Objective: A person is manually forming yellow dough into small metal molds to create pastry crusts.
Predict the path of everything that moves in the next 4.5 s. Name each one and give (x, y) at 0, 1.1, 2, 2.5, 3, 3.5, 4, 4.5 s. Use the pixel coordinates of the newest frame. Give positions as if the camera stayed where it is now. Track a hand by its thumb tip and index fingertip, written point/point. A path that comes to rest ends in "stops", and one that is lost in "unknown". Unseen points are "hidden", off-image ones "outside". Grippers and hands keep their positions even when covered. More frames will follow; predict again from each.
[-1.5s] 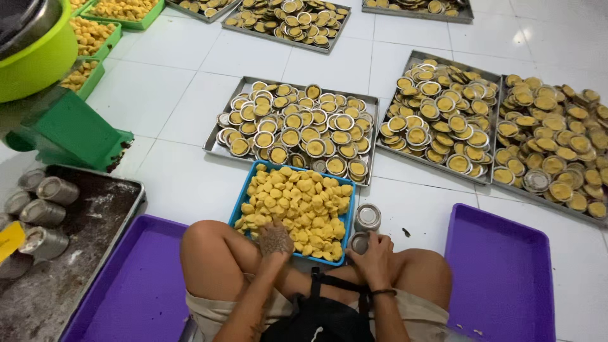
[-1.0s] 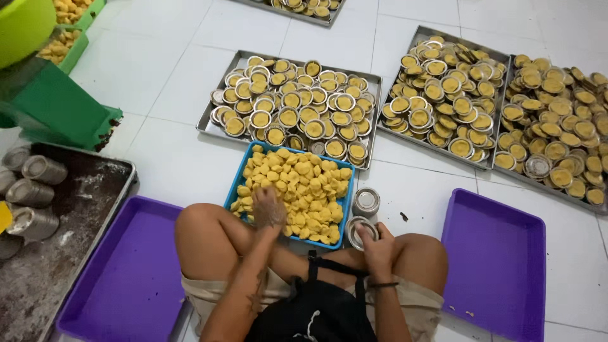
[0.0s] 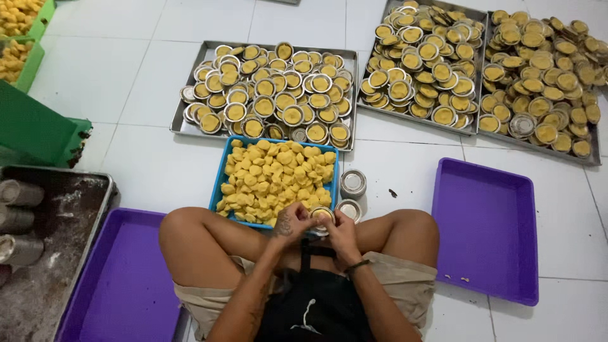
small round metal mold: (321, 219) (317, 221) (231, 95) hidden hidden hidden hidden hidden
small round metal mold: hidden (345, 212) (343, 212) (351, 209) (331, 216) (321, 218) (321, 224) (293, 72)
yellow dough piece: (320, 218) (316, 222) (231, 95) hidden hidden hidden hidden hidden
yellow dough piece: hidden hidden hidden (295, 206) (299, 206) (322, 217) (322, 223) (293, 72)
left hand: (320, 220)/(306, 217) (314, 207)/(311, 215) (267, 204)/(261, 192) (300, 205)/(295, 196) (299, 207)/(296, 199) (321, 226)/(312, 210) (320, 220)/(317, 217) (306, 226)/(303, 213)
right hand: (321, 212)/(324, 217) (316, 214)/(313, 216) (331, 223)/(352, 201) (332, 209)/(358, 202) (332, 207)/(337, 212) (319, 213)/(319, 215) (332, 205)/(327, 211) (335, 219)/(351, 199)

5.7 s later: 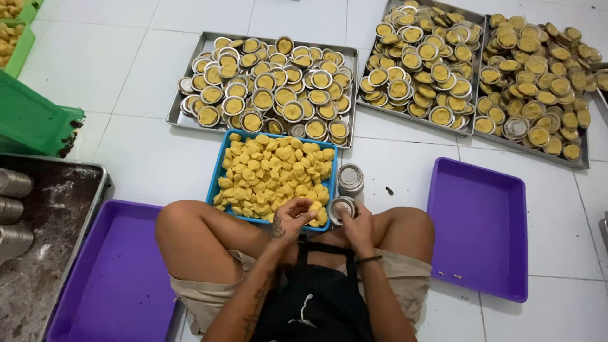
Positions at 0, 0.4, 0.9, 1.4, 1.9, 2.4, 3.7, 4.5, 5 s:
small round metal mold: (342, 209) (321, 217) (323, 217) (306, 203) hidden hidden hidden hidden hidden
yellow dough piece: (314, 207) (320, 216) (322, 218) (307, 203) hidden hidden hidden hidden hidden
left hand: (318, 211)/(312, 202) (321, 214)/(311, 207) (322, 223)/(323, 211) (298, 199)/(300, 202) (312, 226)/(309, 216) (305, 213)/(300, 208) (306, 202)/(308, 200) (310, 207)/(312, 204) (311, 210)/(313, 206)
right hand: (337, 203)/(344, 210) (319, 208)/(320, 215) (326, 206)/(325, 220) (328, 204)/(317, 211) (329, 219)/(349, 200) (333, 216)/(352, 201) (330, 208)/(358, 193) (328, 216)/(341, 198) (350, 207)/(351, 205)

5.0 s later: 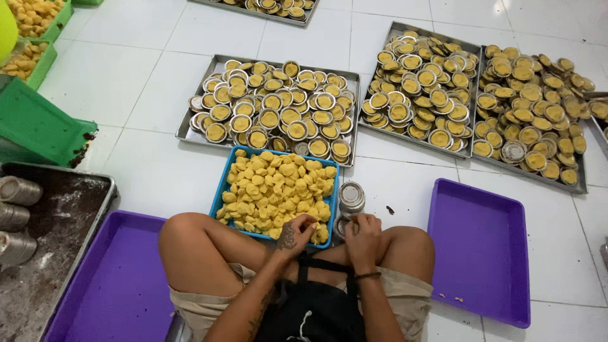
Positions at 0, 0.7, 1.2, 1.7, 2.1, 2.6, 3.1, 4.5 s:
small round metal mold: (345, 227) (333, 216) (320, 228) (325, 228) (327, 227) (320, 227) (315, 222) (280, 144)
yellow dough piece: (314, 225) (311, 217) (320, 222) (327, 226) (326, 227) (321, 227) (315, 222) (280, 144)
left hand: (314, 225)/(316, 221) (309, 221)/(309, 212) (321, 223)/(317, 218) (327, 230)/(323, 212) (335, 242)/(326, 205) (324, 225)/(318, 227) (315, 220)/(310, 227) (307, 219)/(302, 212)
right hand: (352, 223)/(352, 221) (337, 221)/(339, 221) (325, 220)/(319, 229) (329, 222)/(331, 224) (332, 218)/(328, 221) (330, 218)/(326, 223) (334, 232)/(354, 215) (336, 218)/(348, 210)

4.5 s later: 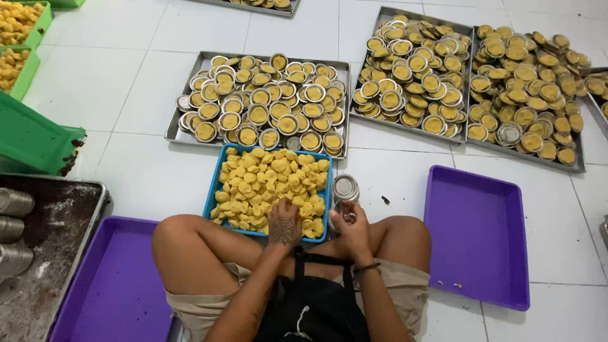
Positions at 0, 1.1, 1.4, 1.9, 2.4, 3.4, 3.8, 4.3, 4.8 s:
small round metal mold: (344, 213) (332, 217) stops
left hand: (302, 214)/(296, 208) (294, 213)/(289, 203) (283, 205)/(275, 192) (277, 203)/(262, 187) (279, 208)/(268, 198) (284, 206)/(280, 207) (280, 205)/(281, 200) (281, 204)/(281, 202) (284, 212)/(277, 203)
right hand: (330, 212)/(342, 203) (317, 219)/(331, 208) (316, 221)/(331, 207) (314, 222)/(329, 208) stops

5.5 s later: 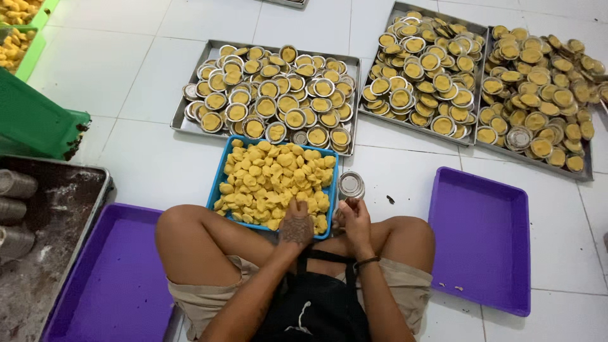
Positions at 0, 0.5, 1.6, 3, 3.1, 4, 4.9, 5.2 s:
small round metal mold: (340, 215) (335, 209) (325, 209) (309, 205) (309, 207) hidden hidden hidden
small round metal mold: hidden hidden (347, 215) (345, 216) (345, 215) (347, 217) (314, 227) (298, 213)
yellow dough piece: hidden (310, 206) (328, 222) (309, 205) (309, 208) hidden hidden hidden
yellow dough piece: hidden hidden hidden hidden hidden (311, 204) (314, 225) (300, 210)
left hand: (309, 217)/(308, 205) (313, 206)/(308, 204) (332, 226)/(330, 217) (309, 199)/(308, 201) (306, 201)/(305, 204) (313, 204)/(312, 198) (312, 219)/(306, 225) (295, 205)/(292, 213)
right hand: (337, 202)/(340, 204) (337, 206)/(340, 198) (332, 205)/(323, 211) (333, 230)/(349, 210) (333, 229)/(351, 208) (341, 209)/(343, 205) (315, 220)/(312, 222) (334, 214)/(338, 208)

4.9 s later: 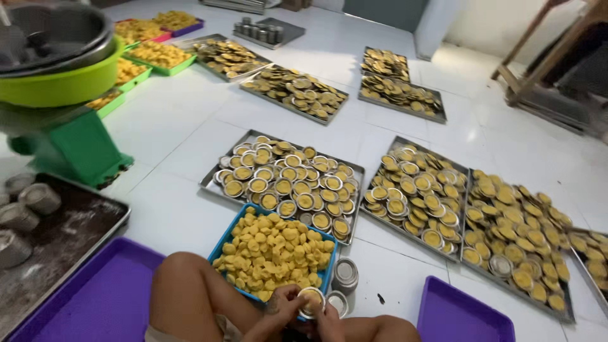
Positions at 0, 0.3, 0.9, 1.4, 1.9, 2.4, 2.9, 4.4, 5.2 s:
small round metal mold: (311, 302) (299, 284) hidden hidden hidden hidden hidden hidden hidden
small round metal mold: (335, 304) (336, 301) (335, 302) (336, 297) (335, 301) (318, 295) (313, 301) (305, 172) hidden
yellow dough piece: (310, 303) (299, 282) hidden hidden hidden hidden hidden hidden hidden
yellow dough piece: hidden hidden hidden hidden (314, 293) (318, 293) (314, 304) (305, 172) hidden
left hand: (308, 296)/(302, 301) (295, 277)/(292, 284) (310, 303)/(318, 282) (308, 319)/(316, 301) (317, 294)/(314, 289) (323, 295)/(314, 294) (314, 291)/(310, 299) (309, 303)/(309, 298) (301, 304)/(302, 297)
right hand: (311, 296)/(307, 300) (330, 294)/(334, 289) (325, 308)/(343, 290) (323, 303)/(346, 284) (348, 291)/(337, 297) (325, 293)/(323, 304) (317, 300)/(312, 292) (326, 307)/(337, 288) (322, 300)/(343, 288)

